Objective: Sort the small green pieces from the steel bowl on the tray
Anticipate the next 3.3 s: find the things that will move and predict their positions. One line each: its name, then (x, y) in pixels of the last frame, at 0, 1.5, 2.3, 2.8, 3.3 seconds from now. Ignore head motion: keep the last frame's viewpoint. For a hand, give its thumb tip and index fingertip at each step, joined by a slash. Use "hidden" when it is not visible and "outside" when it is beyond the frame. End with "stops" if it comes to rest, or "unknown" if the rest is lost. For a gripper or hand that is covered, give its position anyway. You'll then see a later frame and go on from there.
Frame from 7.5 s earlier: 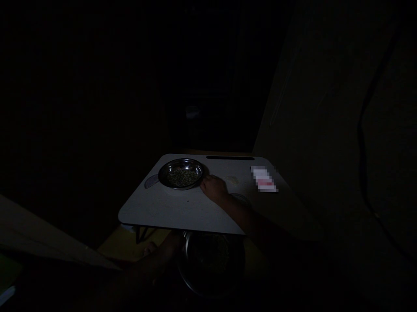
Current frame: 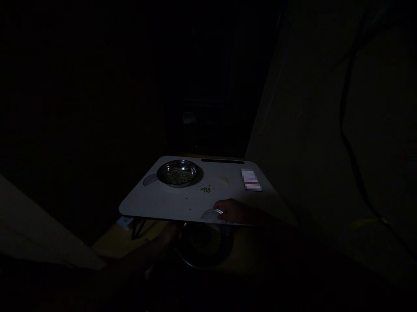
clear plastic protractor: (213, 216) (190, 200) (193, 210) (201, 213) (219, 193)
left hand: (183, 225)/(183, 232) (176, 228)/(176, 230) (175, 231)/(175, 233) (177, 228)/(177, 231) unknown
right hand: (220, 218)/(214, 212) (194, 195)/(189, 192) (197, 203)/(190, 201) (205, 205)/(200, 204) (226, 191)/(222, 191)

